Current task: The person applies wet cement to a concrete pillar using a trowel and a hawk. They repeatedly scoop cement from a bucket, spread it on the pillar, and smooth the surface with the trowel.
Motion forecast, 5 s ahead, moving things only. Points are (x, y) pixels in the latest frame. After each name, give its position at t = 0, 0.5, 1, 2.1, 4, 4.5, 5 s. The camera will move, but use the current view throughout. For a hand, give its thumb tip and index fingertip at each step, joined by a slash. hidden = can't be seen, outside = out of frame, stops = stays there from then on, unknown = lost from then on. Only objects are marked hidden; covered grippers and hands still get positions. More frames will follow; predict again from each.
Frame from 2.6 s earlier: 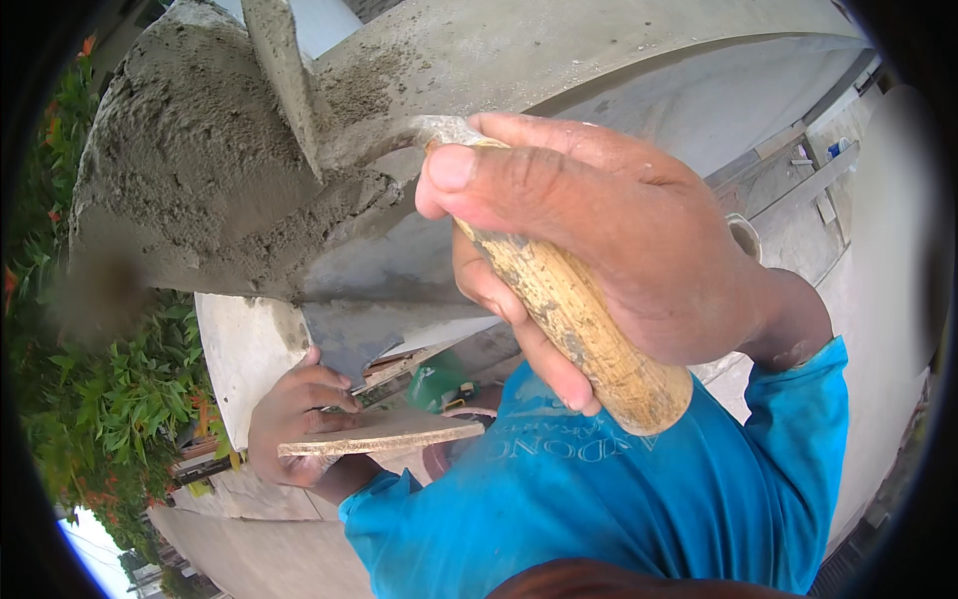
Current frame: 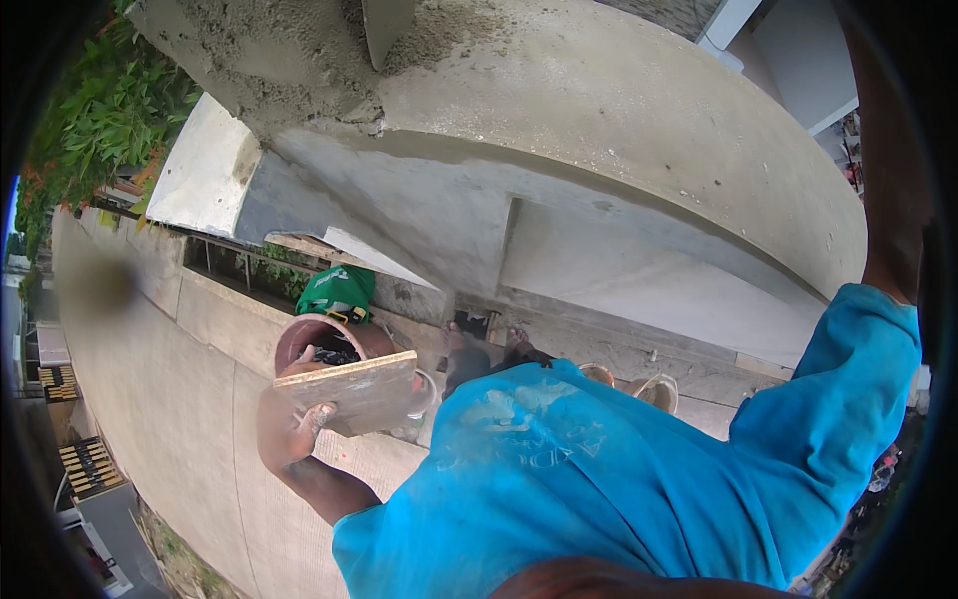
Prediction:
flat wooden hawk board: (353, 394) (354, 383) (353, 383) (371, 374) (353, 372) (360, 372) (362, 372)
left hand: (333, 406)/(323, 376) (335, 396)/(325, 360) (331, 396)/(326, 360) (348, 385)/(343, 348) (330, 387)/(319, 349) (336, 386)/(324, 343) (339, 383)/(327, 340)

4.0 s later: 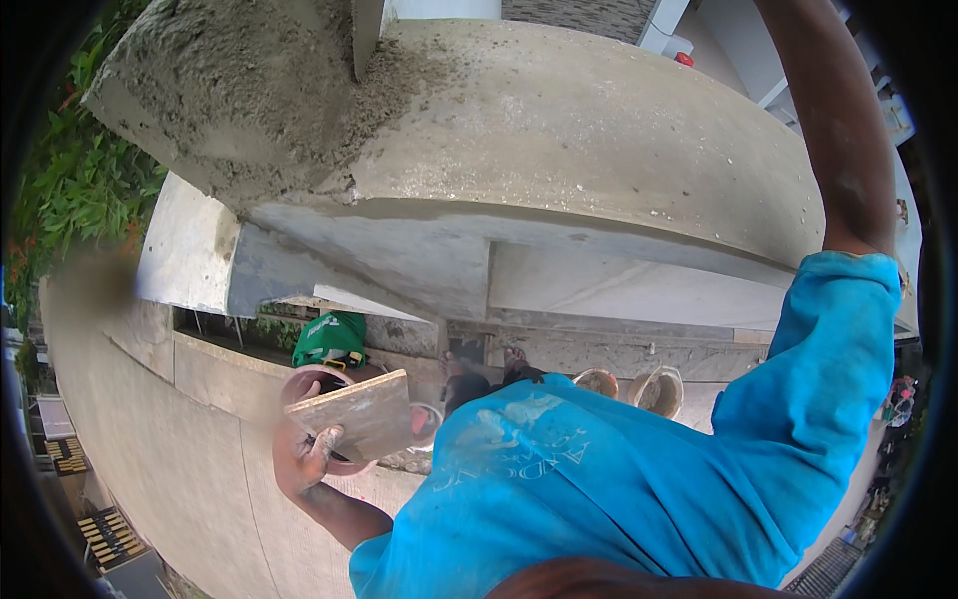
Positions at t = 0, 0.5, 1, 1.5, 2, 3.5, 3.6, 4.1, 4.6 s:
steel trowel with wooden handle: hidden (383, 15) (392, 19) outside (512, 19) (438, 66) (440, 65) (484, 100) (468, 92)
flat wooden hawk board: (356, 416) (363, 416) (365, 415) (366, 414) (379, 383) (375, 418) (379, 414) stops
left hand: (337, 434)/(320, 399) (342, 432)/(324, 393) (345, 429)/(327, 390) (345, 430)/(327, 391) (352, 401)/(349, 373) (356, 441)/(336, 413) (357, 437)/(336, 407) (358, 430)/(337, 400) (362, 435)/(342, 406)

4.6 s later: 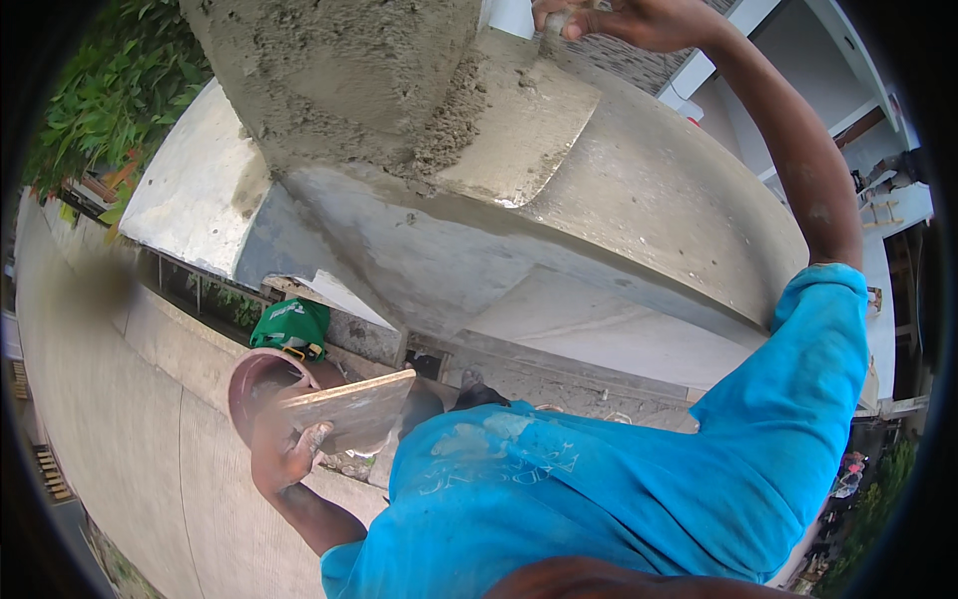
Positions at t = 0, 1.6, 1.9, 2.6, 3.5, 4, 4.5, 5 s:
steel trowel with wooden handle: (527, 117) (767, 188) (709, 380) (616, 516) (564, 57) (627, 92) (559, 141) (607, 181)
flat wooden hawk board: (353, 412) (442, 363) (441, 362) (434, 359) (449, 360) (433, 348) (418, 352) (419, 351)
left hand: (329, 430)/(314, 396) (413, 364)/(420, 345) (421, 349)/(433, 340) (417, 345)/(427, 338) (421, 356)/(432, 337) (408, 346)/(415, 328) (396, 349)/(404, 328) (396, 347)/(402, 329)
right hand: (574, 36)/(542, 16) (823, 126)/(814, 91) unknown

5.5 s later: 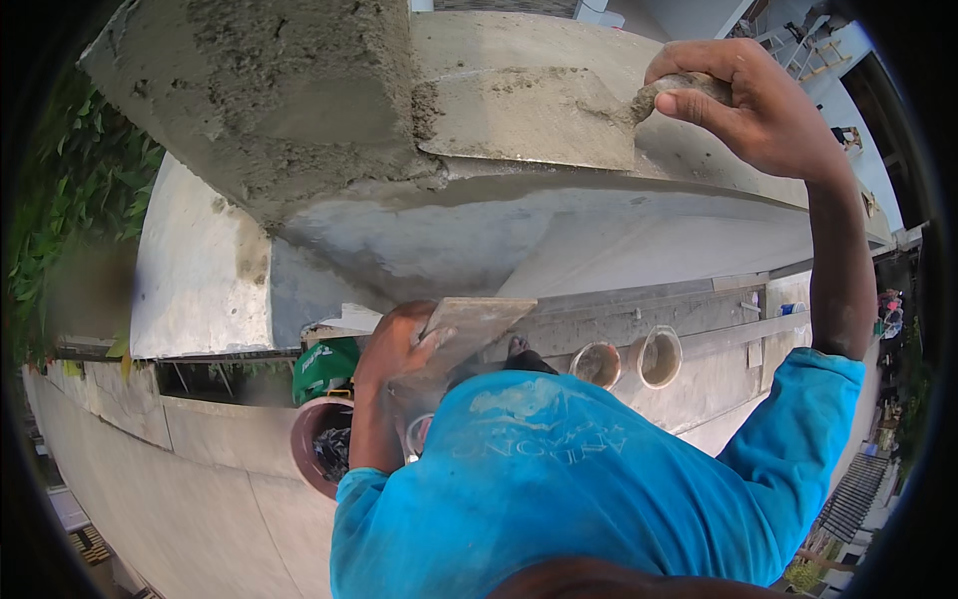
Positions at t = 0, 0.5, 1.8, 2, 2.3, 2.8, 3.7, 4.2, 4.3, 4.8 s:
steel trowel with wooden handle: (566, 115) (731, 393) hidden hidden (130, 47) (150, 47) (205, 83) (164, 62) (187, 73) (214, 114)
flat wooden hawk board: (470, 334) (483, 322) (488, 301) (492, 299) (489, 297) (486, 295) stops
left hand: (450, 336)/(449, 317) (461, 326)/(458, 312) (465, 316)/(459, 302) (462, 316)/(458, 299) (464, 312)/(459, 294) (463, 310)/(458, 295) (460, 308)/(457, 289) stops
right hand: (664, 113)/(663, 90) (740, 408)/(735, 407) unknown

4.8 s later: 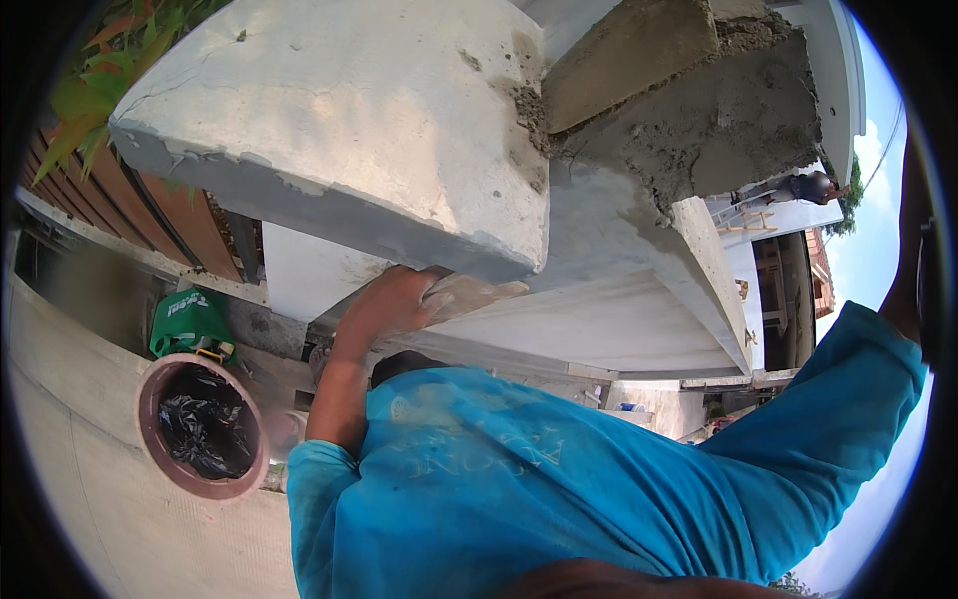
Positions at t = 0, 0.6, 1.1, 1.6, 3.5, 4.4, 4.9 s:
steel trowel with wooden handle: (644, 52) hidden (601, 452) (628, 442) (764, 274) (773, 342) (776, 439)
flat wooden hawk board: (467, 297) (428, 304) (411, 306) (527, 338) (147, 372) (112, 226) (118, 192)
left hand: (448, 297)/(440, 278) (421, 292)/(423, 278) (405, 296)/(407, 285) (520, 327)/(526, 296) (27, 336)/(43, 190) (68, 170)/(103, 156) (66, 159)/(122, 117)

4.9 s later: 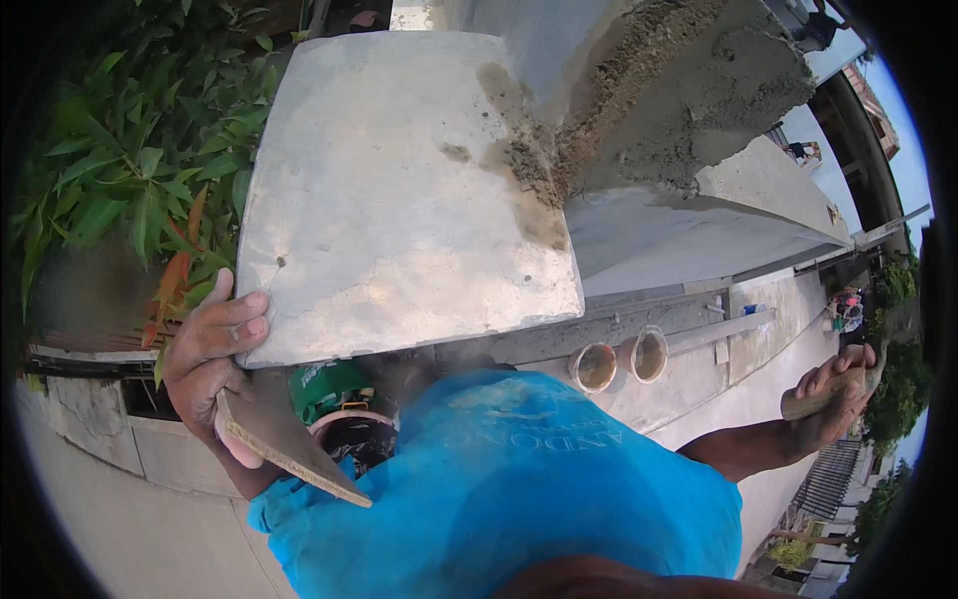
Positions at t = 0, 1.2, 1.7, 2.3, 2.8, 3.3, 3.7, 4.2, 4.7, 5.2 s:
steel trowel with wooden handle: (859, 380) (528, 264) (793, 248) (798, 248) (750, 240) (732, 261) (695, 254) (700, 260) (691, 262) (691, 283)
flat wooden hawk board: (290, 440) (292, 437) (291, 432) (301, 447) (298, 450) (306, 460) stops
left hand: (248, 469)/(231, 373) (267, 479)/(246, 374) (262, 480)/(246, 378) (266, 485)/(244, 391) (280, 472)/(247, 396) (295, 432)/(254, 405) (290, 421)/(258, 402) (287, 423)/(256, 409) (283, 420)/(252, 406) (283, 416)/(254, 405)
right hand: (849, 382)/(859, 347) (644, 322)/(575, 339) (803, 370)/(729, 336) (800, 343)/(738, 345) (766, 335)/(700, 334) (738, 354)/(680, 353) (719, 349)/(664, 353) (711, 351)/(662, 355) (711, 358)/(662, 360) (726, 373)/(674, 385)

